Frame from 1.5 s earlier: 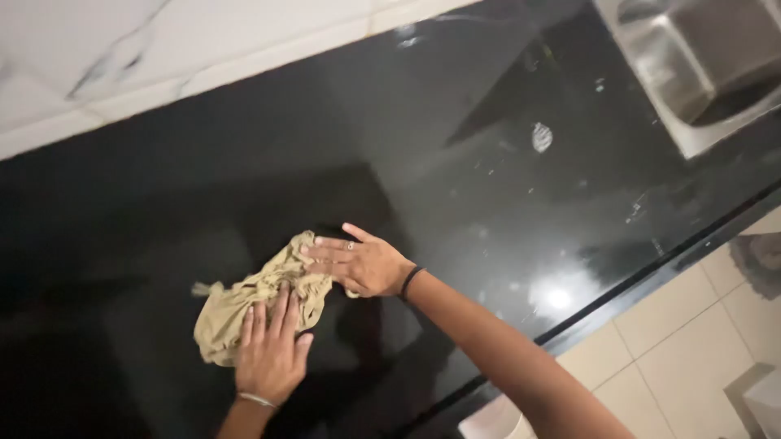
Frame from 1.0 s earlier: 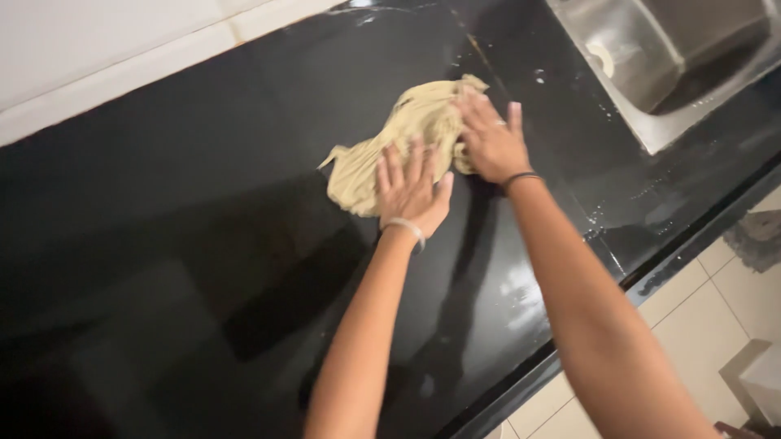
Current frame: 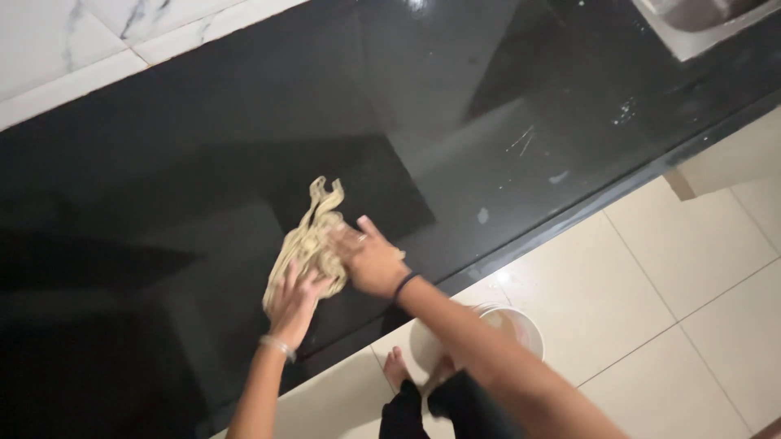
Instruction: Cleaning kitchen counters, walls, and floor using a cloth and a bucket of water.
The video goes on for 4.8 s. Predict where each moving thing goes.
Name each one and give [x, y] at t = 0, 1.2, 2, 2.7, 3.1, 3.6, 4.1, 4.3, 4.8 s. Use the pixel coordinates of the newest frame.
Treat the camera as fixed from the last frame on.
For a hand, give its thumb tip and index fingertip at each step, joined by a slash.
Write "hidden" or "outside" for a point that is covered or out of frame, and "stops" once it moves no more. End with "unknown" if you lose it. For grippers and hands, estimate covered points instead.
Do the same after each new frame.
beige cleaning cloth: [307, 250] [622, 112] [397, 267] [536, 361] [502, 329] [482, 342] [512, 350] [497, 328] [482, 348]
left hand: [320, 294]/[331, 279] [656, 122]/[635, 141] [386, 280]/[393, 269] [532, 347]/[534, 349] [497, 350]/[492, 328] [475, 354]/[471, 341] [490, 350]/[494, 339] [485, 345]/[487, 335] [478, 375]/[477, 369]
right hand: [349, 266]/[328, 241] [664, 139]/[650, 126] [418, 275]/[410, 270] [547, 372]/[559, 348] [518, 341]/[515, 333] [491, 359]/[490, 353] [530, 362]/[524, 356] [507, 345]/[505, 339] [491, 365]/[488, 360]

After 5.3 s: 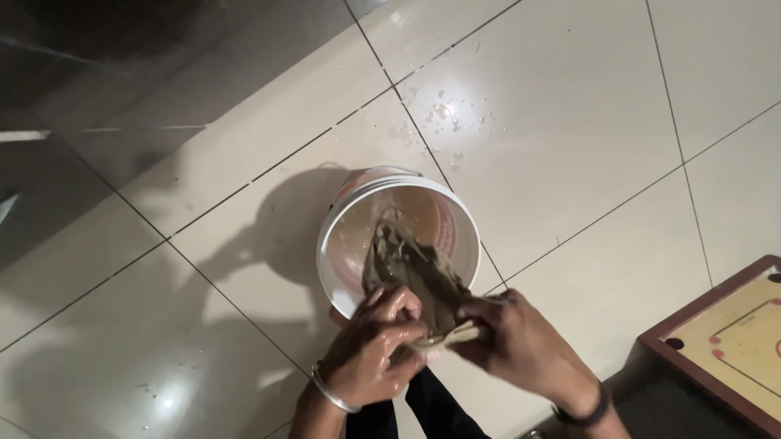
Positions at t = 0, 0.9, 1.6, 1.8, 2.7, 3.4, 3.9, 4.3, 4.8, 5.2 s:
beige cleaning cloth: [417, 283] [405, 252] [413, 245] [408, 260] [404, 259] [424, 292] [414, 277] [467, 322] hidden hidden
left hand: [434, 358]/[430, 339] [407, 243]/[413, 211] [420, 278]/[413, 257] [415, 281]/[401, 247] [404, 229]/[397, 230] [419, 288]/[425, 274] [401, 300]/[398, 287] [449, 335]/[427, 296] unknown
right hand: [456, 346]/[466, 307] [416, 281]/[412, 274] [409, 202]/[396, 201] [424, 234]/[406, 237] [393, 285]/[403, 273] [412, 310]/[411, 314] [415, 289]/[414, 270] [489, 353]/[469, 287] unknown

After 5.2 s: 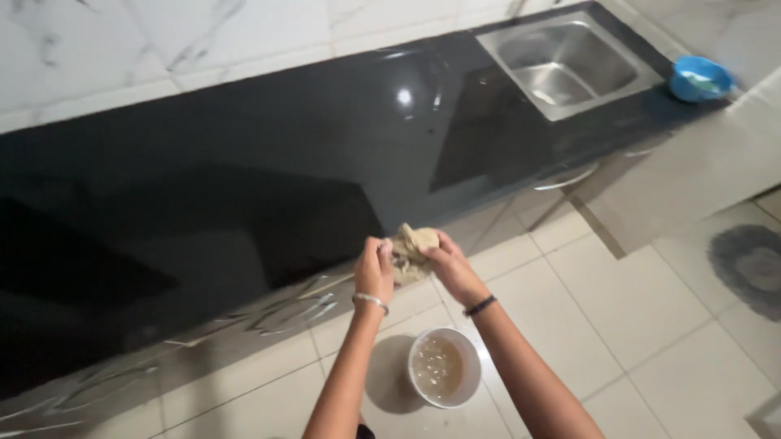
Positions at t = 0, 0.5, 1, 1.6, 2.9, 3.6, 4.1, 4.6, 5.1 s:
beige cleaning cloth: [410, 252] [312, 167] [288, 160] [277, 146] [207, 128] outside outside [225, 93] outside
left hand: [389, 245]/[389, 253] [313, 165]/[291, 155] [286, 157]/[280, 161] [274, 145]/[266, 145] [192, 136]/[185, 128] outside outside [223, 103]/[222, 102] outside
right hand: [427, 247]/[419, 229] [327, 145]/[330, 144] [287, 129]/[299, 129] [272, 122]/[277, 112] [204, 94]/[208, 81] outside outside [249, 95]/[250, 85] outside

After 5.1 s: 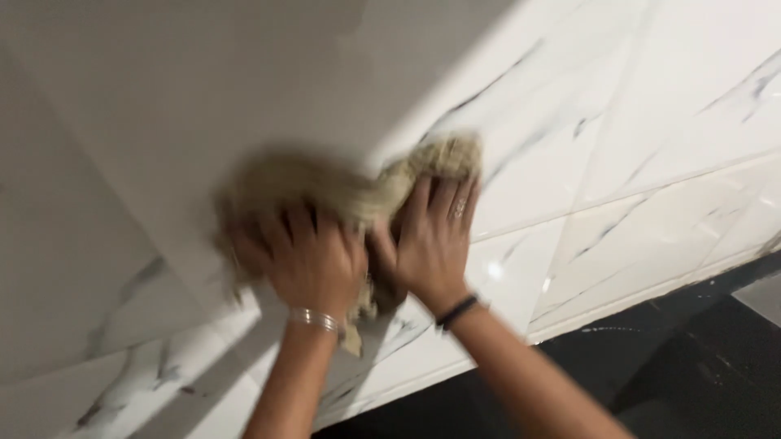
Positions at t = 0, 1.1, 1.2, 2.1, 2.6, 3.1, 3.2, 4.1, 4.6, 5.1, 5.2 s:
beige cleaning cloth: [354, 201] [478, 348] [464, 317] [555, 272] [511, 296] outside outside [605, 314] [760, 115] [705, 231] [676, 271]
left hand: [349, 220]/[323, 201] [450, 400]/[456, 380] [441, 359]/[438, 344] [536, 305]/[540, 290] [492, 339]/[482, 313] [623, 28]/outside outside [579, 343]/[564, 337] [749, 153]/[744, 135] [688, 258]/[708, 236] [659, 298]/[677, 278]
right hand: [371, 219]/[434, 164] [496, 344]/[532, 315] [471, 303]/[510, 267] [563, 271]/[587, 250] [527, 305]/[564, 276] [676, 59]/[674, 17] [726, 9]/outside [640, 303]/[642, 272] [775, 138]/[776, 114] [701, 250]/[699, 237] [673, 289]/[673, 275]

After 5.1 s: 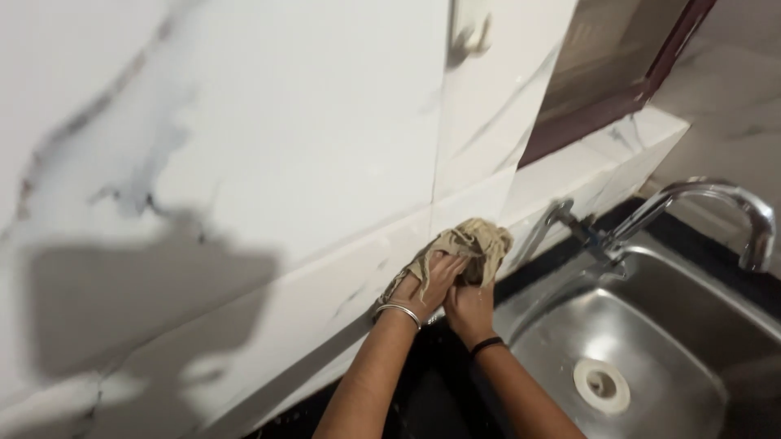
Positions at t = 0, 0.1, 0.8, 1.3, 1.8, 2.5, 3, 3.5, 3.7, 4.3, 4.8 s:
beige cleaning cloth: [461, 250] [445, 291] outside outside outside [420, 362] outside outside outside outside outside
left hand: [447, 281]/[468, 253] [434, 319]/[453, 294] outside outside outside [452, 384]/[425, 354] outside outside outside outside outside
right hand: [447, 280]/[452, 260] [430, 320]/[436, 299] outside outside outside [463, 398]/[446, 348] outside outside outside outside outside

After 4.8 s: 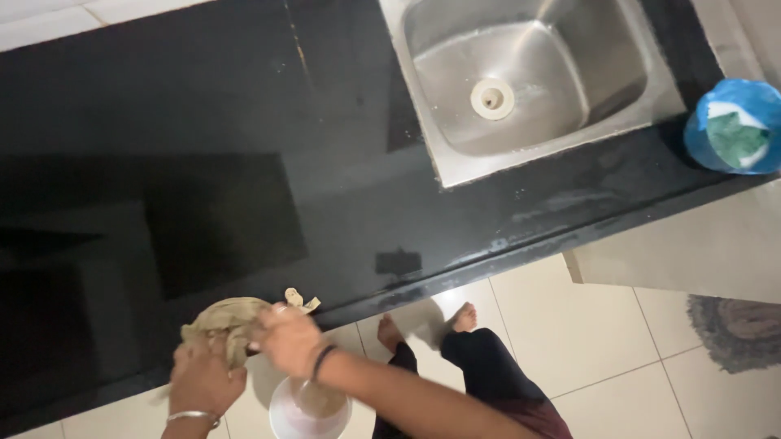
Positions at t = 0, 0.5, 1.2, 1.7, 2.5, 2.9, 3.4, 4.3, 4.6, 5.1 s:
beige cleaning cloth: [234, 326] [527, 233] [437, 221] [591, 158] [370, 138] [339, 31] outside outside outside outside
left hand: [238, 361]/[217, 331] [517, 262]/[517, 242] [438, 256]/[410, 225] [596, 195]/[587, 156] [384, 173]/[351, 159] [342, 56]/[311, 30] [427, 21]/outside outside outside outside
right hand: [257, 347]/[250, 334] [555, 243]/[547, 234] [459, 241]/[445, 230] [601, 181]/[597, 153] [390, 150]/[367, 130] [364, 42]/[347, 25] outside outside outside outside

